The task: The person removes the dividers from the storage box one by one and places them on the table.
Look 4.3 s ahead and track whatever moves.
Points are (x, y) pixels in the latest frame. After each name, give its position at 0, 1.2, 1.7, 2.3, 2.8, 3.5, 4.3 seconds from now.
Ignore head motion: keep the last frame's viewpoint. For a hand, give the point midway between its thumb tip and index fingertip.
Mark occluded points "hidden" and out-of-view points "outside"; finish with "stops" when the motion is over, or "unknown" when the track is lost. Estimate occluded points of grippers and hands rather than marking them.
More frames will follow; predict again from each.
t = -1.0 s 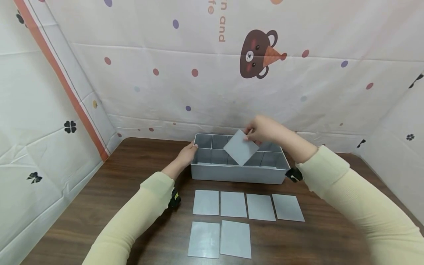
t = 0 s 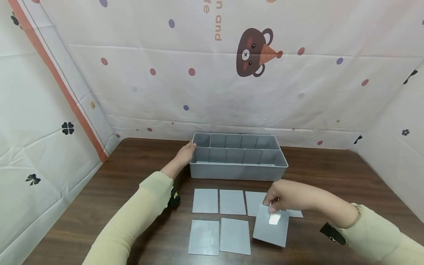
gray square plastic divider: (271, 226) (268, 238) stops
right hand: (269, 216) (268, 233) (265, 231) (266, 230) (265, 223) (241, 145) (223, 130)

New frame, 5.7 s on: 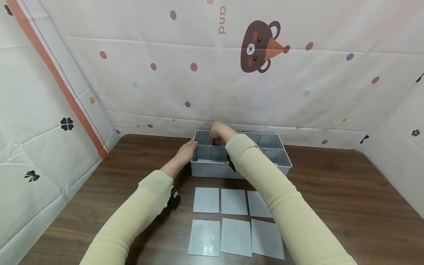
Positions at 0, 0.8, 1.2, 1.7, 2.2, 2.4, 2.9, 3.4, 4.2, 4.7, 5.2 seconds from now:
right hand: (212, 142) (212, 140) (211, 142) (211, 141) (212, 141) (212, 140) (209, 139) (209, 138) (210, 134) stops

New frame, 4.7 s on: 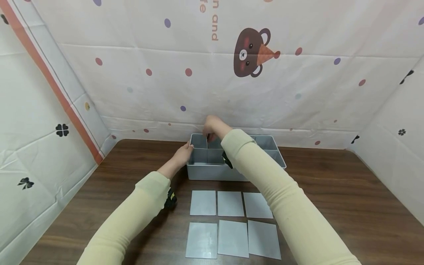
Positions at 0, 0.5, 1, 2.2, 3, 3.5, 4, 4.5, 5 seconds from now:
gray square plastic divider: (207, 140) (207, 139) (207, 138) (201, 135) (208, 129) (225, 142) (271, 186) (295, 229) hidden
right hand: (205, 136) (205, 135) (206, 131) (204, 126) (212, 119) (229, 131) (271, 175) (292, 217) unknown

